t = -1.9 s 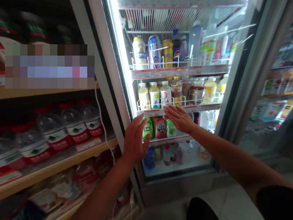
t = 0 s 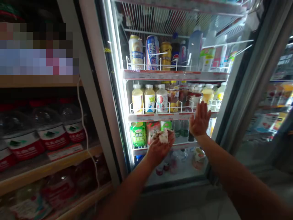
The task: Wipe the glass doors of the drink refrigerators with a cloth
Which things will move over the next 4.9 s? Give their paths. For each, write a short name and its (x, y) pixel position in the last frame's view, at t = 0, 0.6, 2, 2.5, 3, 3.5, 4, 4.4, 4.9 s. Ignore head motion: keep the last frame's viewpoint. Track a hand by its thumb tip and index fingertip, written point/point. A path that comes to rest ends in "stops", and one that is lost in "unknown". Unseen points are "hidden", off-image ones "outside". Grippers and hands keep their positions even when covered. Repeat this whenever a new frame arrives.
beige patterned cloth: (164, 137) (150, 107) (151, 120) (142, 137) (137, 137) (141, 123) (147, 107) (164, 103) (160, 91)
left hand: (168, 142)/(175, 137) (160, 120)/(168, 112) (159, 135)/(162, 122) (152, 148)/(157, 138) (150, 145)/(152, 135) (153, 134)/(156, 123) (154, 121)/(162, 110) (164, 117)/(178, 109) (174, 111)/(178, 96)

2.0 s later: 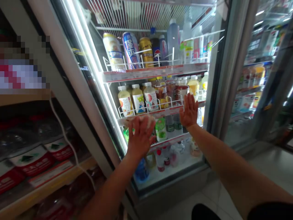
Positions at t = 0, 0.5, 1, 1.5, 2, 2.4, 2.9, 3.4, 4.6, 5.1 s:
beige patterned cloth: (143, 122) (137, 140) (131, 141) (133, 126) (136, 110) (152, 103) (146, 91) (140, 108) (128, 87) (142, 78)
left hand: (154, 135)/(153, 121) (149, 149)/(151, 139) (146, 147)/(146, 136) (147, 135)/(147, 123) (146, 122)/(151, 110) (155, 116)/(167, 105) (163, 108)/(164, 93) (156, 124)/(157, 110) (146, 106)/(146, 89) (160, 98)/(160, 81)

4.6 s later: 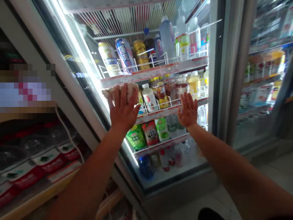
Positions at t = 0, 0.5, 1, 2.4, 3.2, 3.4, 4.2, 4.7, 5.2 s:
beige patterned cloth: (121, 92) (133, 82) (135, 96) (121, 115) (143, 94) (158, 103) (158, 114) (158, 118) (164, 116)
left hand: (141, 108)/(138, 92) (154, 99)/(151, 83) (153, 111)/(151, 96) (140, 128)/(137, 115) (158, 111)/(156, 97) (168, 116)/(168, 102) (167, 127)/(162, 113) (167, 124)/(164, 115) (160, 117)/(163, 111)
right hand: (178, 109)/(181, 95) (178, 108)/(181, 95) (178, 108)/(181, 95) (179, 109)/(182, 95) (179, 108)/(181, 95) (179, 108)/(181, 95) (161, 122)/(158, 110) (167, 130)/(165, 130) (169, 112)/(163, 109)

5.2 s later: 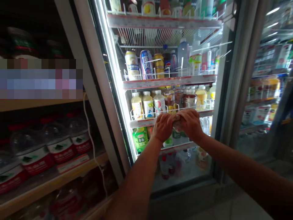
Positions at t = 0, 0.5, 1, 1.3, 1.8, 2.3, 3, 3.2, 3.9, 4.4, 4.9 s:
beige patterned cloth: (177, 120) (175, 112) (175, 111) (169, 73) (186, 71) (206, 75) (200, 89) (204, 91) (190, 98) (179, 87) (177, 87)
left hand: (172, 121)/(176, 115) (170, 120)/(173, 114) (142, 98)/(139, 81) stops
right hand: (181, 117)/(177, 114) (174, 126)/(171, 117) (173, 119)/(171, 109) (166, 88)/(164, 72) (180, 81)/(187, 67) (197, 80)/(209, 69) (192, 94)/(201, 82) (197, 95)/(207, 84) (182, 106)/(189, 92) (174, 96)/(171, 87) (168, 96)/(172, 82)

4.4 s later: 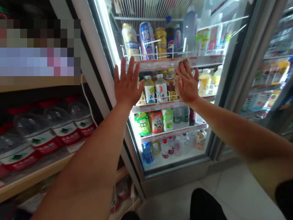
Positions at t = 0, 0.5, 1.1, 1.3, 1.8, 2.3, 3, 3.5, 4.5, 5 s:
beige patterned cloth: (183, 68) (181, 67) (178, 59) (171, 74) (165, 74) (173, 76) (195, 88) (203, 87) (215, 70) (190, 55)
right hand: (177, 79)/(174, 68) (171, 77)/(176, 62) (167, 77)/(170, 60) (161, 88)/(163, 72) (157, 91)/(155, 75) (166, 96)/(164, 80) (186, 99)/(191, 85) (193, 95)/(201, 81) (206, 71)/(217, 62) (177, 67)/(186, 51)

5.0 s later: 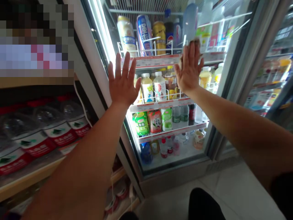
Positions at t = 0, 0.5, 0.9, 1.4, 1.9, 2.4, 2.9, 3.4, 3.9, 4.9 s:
beige patterned cloth: (190, 51) (174, 56) (170, 72) (165, 64) (152, 84) (151, 83) (141, 61) (148, 73) (145, 70) (129, 77)
left hand: (142, 81)/(136, 58) (142, 81)/(137, 59) (142, 80)/(136, 59) (140, 81)/(139, 60) (147, 96)/(153, 81) (151, 102)/(153, 78) (146, 65)/(139, 50) (154, 100)/(159, 83) (152, 90)/(158, 73) (141, 95)/(140, 75)
right hand: (177, 65)/(187, 48) (161, 76)/(165, 56) (161, 90)/(161, 72) (155, 83)/(155, 66) (165, 74)/(165, 45) (191, 72)/(197, 55) stops

